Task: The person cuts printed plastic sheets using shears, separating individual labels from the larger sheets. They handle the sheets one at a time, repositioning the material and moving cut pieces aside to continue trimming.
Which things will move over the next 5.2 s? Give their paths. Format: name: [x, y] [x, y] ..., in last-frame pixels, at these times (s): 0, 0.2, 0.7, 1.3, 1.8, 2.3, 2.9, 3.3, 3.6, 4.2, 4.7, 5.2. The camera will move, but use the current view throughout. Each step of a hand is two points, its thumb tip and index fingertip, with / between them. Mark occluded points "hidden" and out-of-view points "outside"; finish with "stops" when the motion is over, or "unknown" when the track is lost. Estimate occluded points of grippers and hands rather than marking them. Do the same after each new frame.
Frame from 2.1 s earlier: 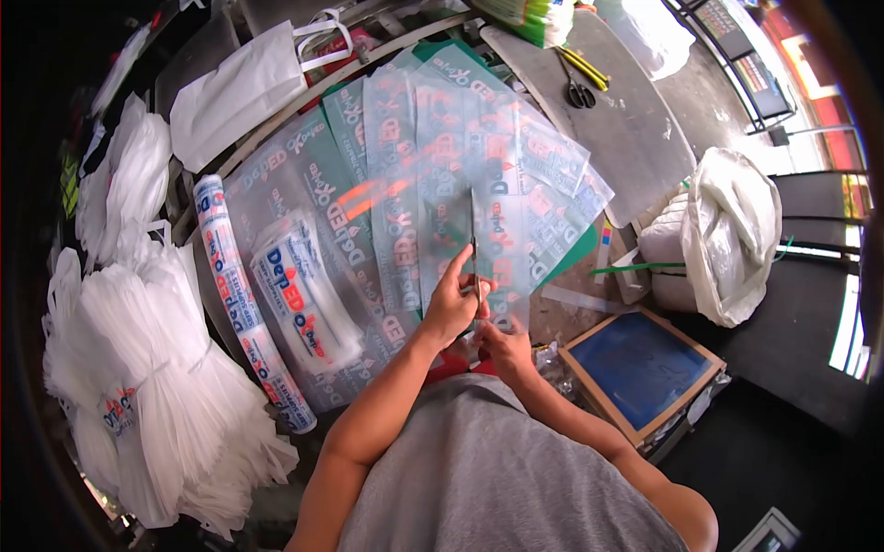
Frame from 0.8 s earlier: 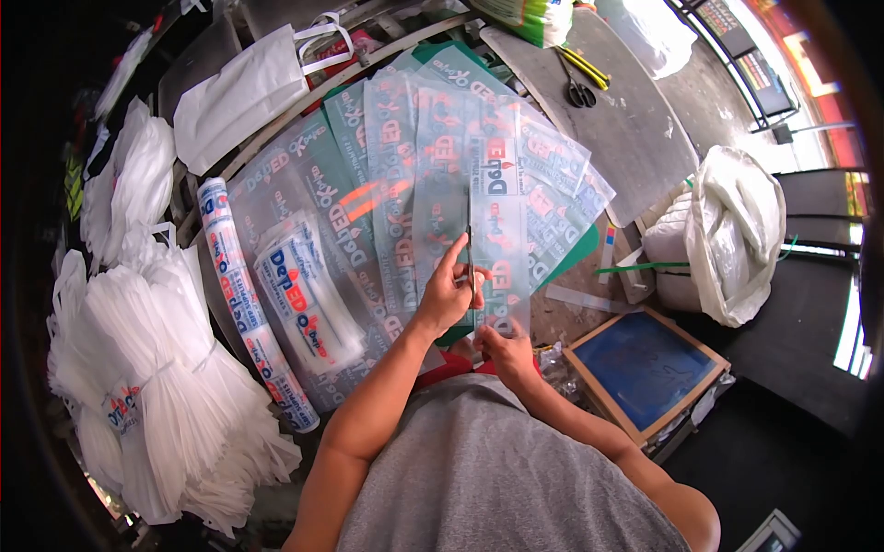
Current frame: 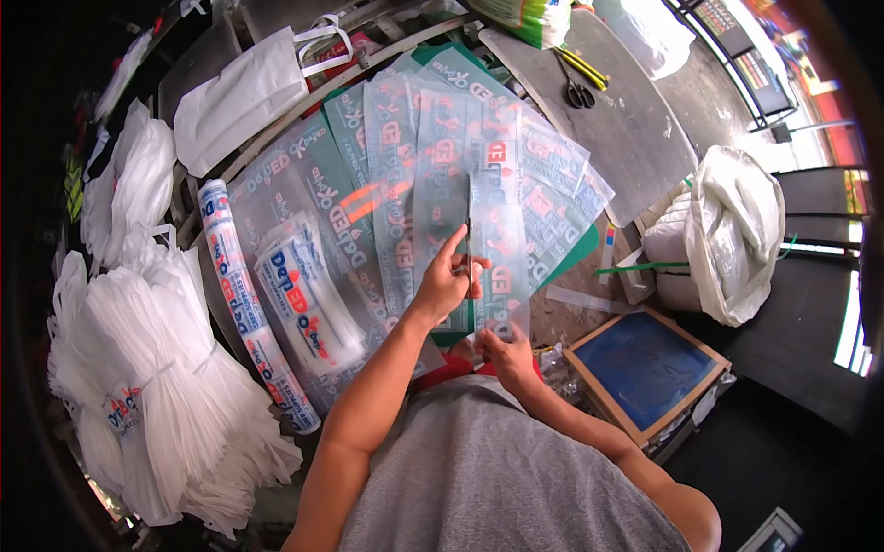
large metal shears: [468, 237] [468, 231] [469, 223] [467, 211] [466, 202] [461, 187] [456, 160] [453, 147] [430, 137] [351, 289] [347, 244] [362, 257]
printed translucent label strip: [499, 221] [499, 220] [499, 219] [498, 218] [499, 218] [496, 215] [491, 216] [488, 220] [467, 225] [412, 215] [407, 207] [401, 207]
left hand: [479, 263]/[464, 225] [479, 258]/[464, 222] [479, 249]/[463, 214] [477, 234]/[461, 200] [474, 224]/[459, 190] [470, 208]/[456, 174] [466, 179]/[450, 148] [464, 165]/[447, 136] [442, 166]/[423, 134] [372, 310]/[346, 280] [368, 269]/[342, 240] [379, 278]/[353, 252]
right hand: [483, 328]/[486, 327] [483, 329]/[486, 328] [483, 329]/[485, 327] [485, 328]/[486, 328] [486, 329]/[486, 329] [485, 330]/[486, 331] [484, 338]/[484, 337] [482, 340]/[483, 338] [471, 343]/[472, 336] [416, 340]/[425, 346] [418, 263]/[440, 238] [423, 253]/[439, 228]

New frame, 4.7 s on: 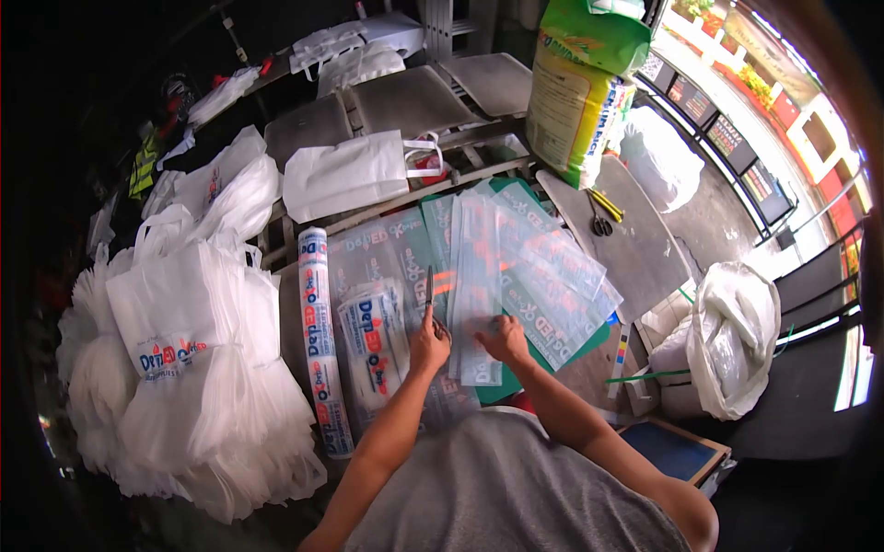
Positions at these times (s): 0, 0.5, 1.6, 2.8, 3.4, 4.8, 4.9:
large metal shears: [430, 306] [439, 318] [471, 329] [607, 309] [621, 307] [646, 312] [649, 312]
printed translucent label strip: [478, 290] [474, 289] [546, 334] [652, 343] [664, 352] stops
left hand: [442, 328]/[427, 302] [449, 336]/[433, 313] [488, 339]/[469, 323] [630, 346]/[594, 305] [643, 340]/[611, 301] [657, 340]/[632, 300] [659, 337]/[630, 297]
right hand: [480, 331]/[497, 317] [484, 325]/[497, 310] [553, 351]/[550, 341] [674, 320]/[666, 313] [683, 332]/[684, 319] [696, 326]/[696, 305] [693, 327]/[692, 306]

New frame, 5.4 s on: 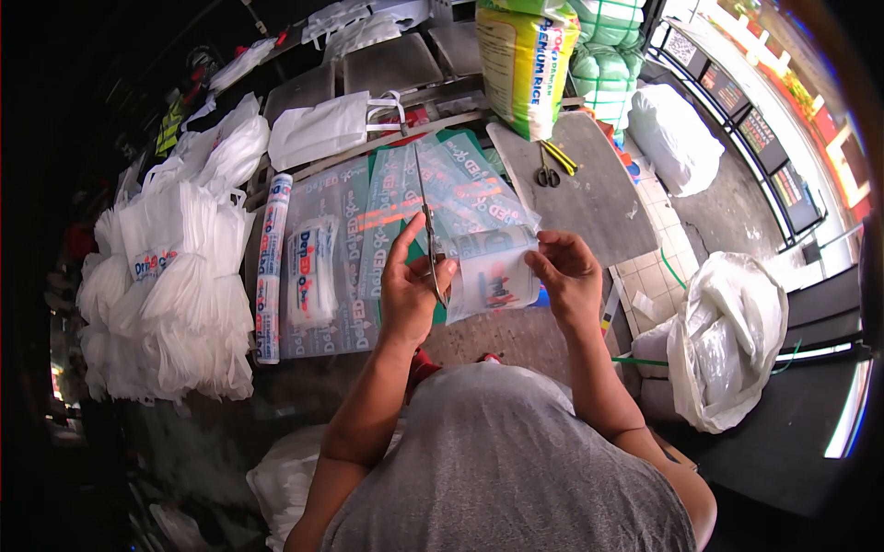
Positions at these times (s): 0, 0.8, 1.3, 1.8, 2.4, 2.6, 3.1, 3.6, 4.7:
large metal shears: [428, 224] [449, 239] [427, 231] [427, 231] [418, 229] [421, 229] [406, 314] [471, 342] [525, 326]
printed translucent label strip: [490, 273] [493, 282] [489, 279] [488, 291] [490, 298] [490, 288] [591, 277] [585, 251] [598, 277]
left hand: [453, 260]/[423, 215] [451, 257]/[442, 226] [461, 266]/[436, 224] [458, 267]/[434, 224] [456, 265]/[432, 224] [459, 267]/[430, 224] [392, 320]/[403, 319] [467, 377]/[478, 318] [487, 380]/[517, 320]
right hand: [530, 252]/[539, 230] [524, 259]/[536, 228] [521, 264]/[528, 240] [522, 267]/[525, 257] [535, 268]/[543, 243] [526, 282]/[528, 251] [609, 264]/[609, 244] [618, 244]/[607, 217] [627, 262]/[600, 235]

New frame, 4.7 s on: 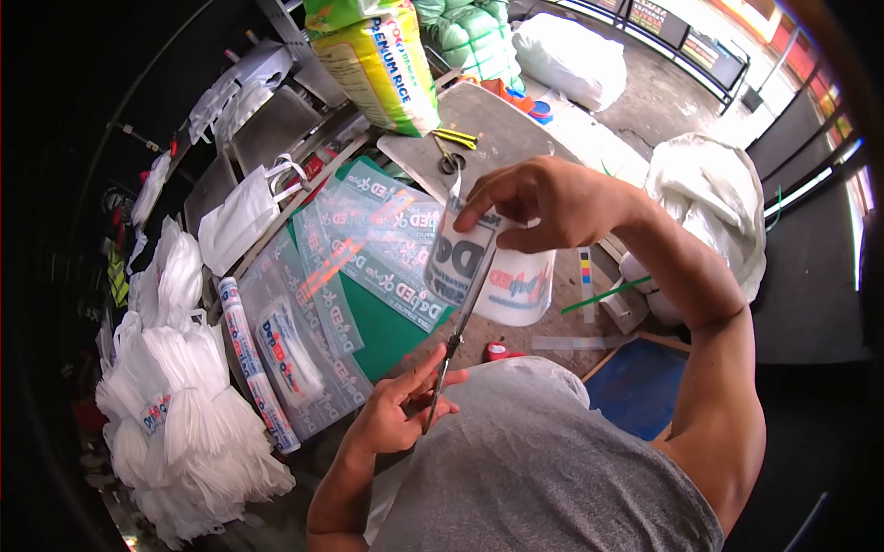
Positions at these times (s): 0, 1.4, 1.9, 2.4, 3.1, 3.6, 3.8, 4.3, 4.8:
large metal shears: [454, 341] [389, 320] [276, 287] [294, 305] [205, 364] [190, 442] [221, 453] [274, 426] [300, 367]
printed translucent label strip: [490, 269] [466, 243] [349, 280] [371, 318] [255, 362] [257, 362] [286, 350] stops
printed translucent label strip: [323, 279] [323, 279] [323, 279] [323, 279] [323, 279] [323, 279] [323, 279] [323, 279] [319, 301]
left hand: [444, 405]/[441, 341] [403, 367]/[416, 325] [319, 291]/[303, 272] [329, 331]/[321, 283] [220, 380]/[221, 348] [198, 455]/[202, 430] [228, 463]/[235, 445] [279, 420]/[272, 407] [299, 355]/[311, 355]
right hand: [516, 237]/[471, 226] [500, 283]/[454, 258] [444, 373]/[384, 356] [325, 245]/[306, 212] [240, 333]/[199, 328] [246, 362]/[249, 358] [285, 363]/[292, 360] [338, 342]/[324, 318] [337, 354]/[330, 343]

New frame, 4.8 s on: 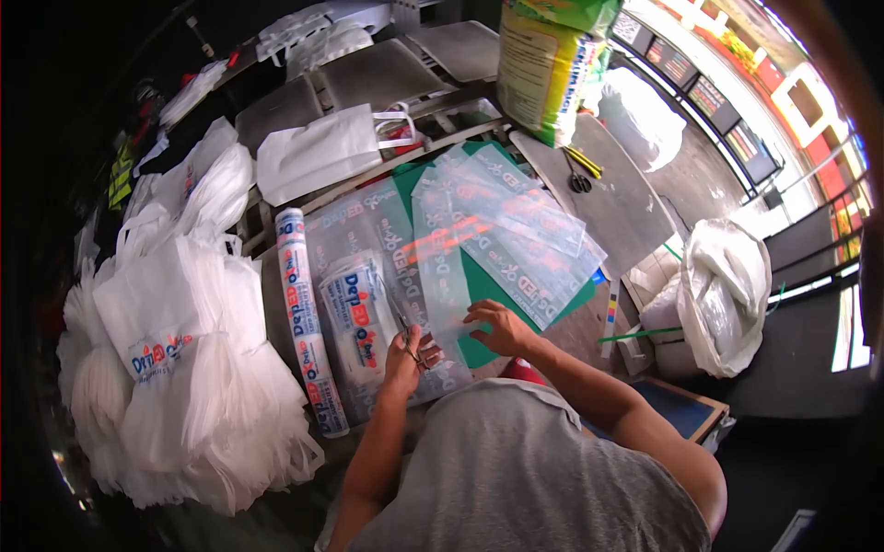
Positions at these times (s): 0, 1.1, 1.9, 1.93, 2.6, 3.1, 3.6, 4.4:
large metal shears: [407, 338] [459, 312] [466, 312] [469, 312] [453, 344] [470, 348] [465, 355] [464, 347]
printed translucent label strip: [441, 269] [485, 280] [508, 327] [508, 329] [501, 316] [496, 318] [491, 330] [491, 328]
printed translucent label strip: hidden [513, 230] [498, 247] [499, 248] [500, 296] [494, 299] [488, 307] [492, 311]
left hand: [417, 324]/[420, 327] [477, 298]/[457, 294] [490, 322]/[470, 313] [493, 323]/[473, 314] [470, 345]/[449, 338] [484, 368]/[468, 353] [484, 371]/[468, 358] [480, 362]/[463, 350]
right hand: [474, 332]/[468, 318] [545, 226]/[543, 214] [527, 294]/[517, 298] [526, 292]/[514, 303] [524, 337]/[514, 338] [517, 320]/[516, 323] [509, 335]/[510, 331] [513, 335]/[518, 315]

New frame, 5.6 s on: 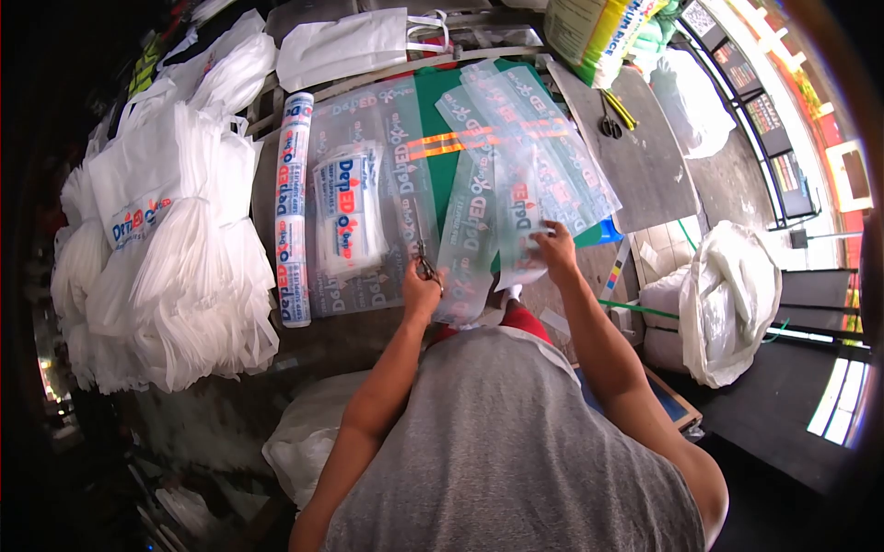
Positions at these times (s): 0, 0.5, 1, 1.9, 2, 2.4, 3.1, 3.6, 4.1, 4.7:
large metal shears: [424, 262] [418, 243] [418, 230] [435, 331] [441, 324] [455, 319] [458, 321] [465, 306] [467, 283] [466, 262]
printed translucent label strip: [467, 241] [461, 226] [472, 231] [471, 191] [471, 191] [464, 197] [468, 200] [474, 209] [480, 214] [484, 218]
printed translucent label strip: [518, 207] [541, 174] stops
left hand: [440, 268]/[422, 256] [436, 246]/[421, 236] [440, 237]/[432, 231] [440, 334]/[442, 319] [446, 340]/[445, 319] [465, 341]/[449, 312] [469, 339]/[455, 306] [475, 318]/[459, 291] [475, 295]/[460, 269] [478, 269]/[462, 246]
right hand: [534, 231]/[541, 219] [547, 204]/[558, 197] [489, 266]/[490, 270] [494, 269]/[486, 276] [487, 270]/[480, 275] [465, 270]/[463, 268] [463, 278]/[466, 273] [473, 293]/[474, 293] [478, 298]/[480, 298] [484, 306]/[485, 306]

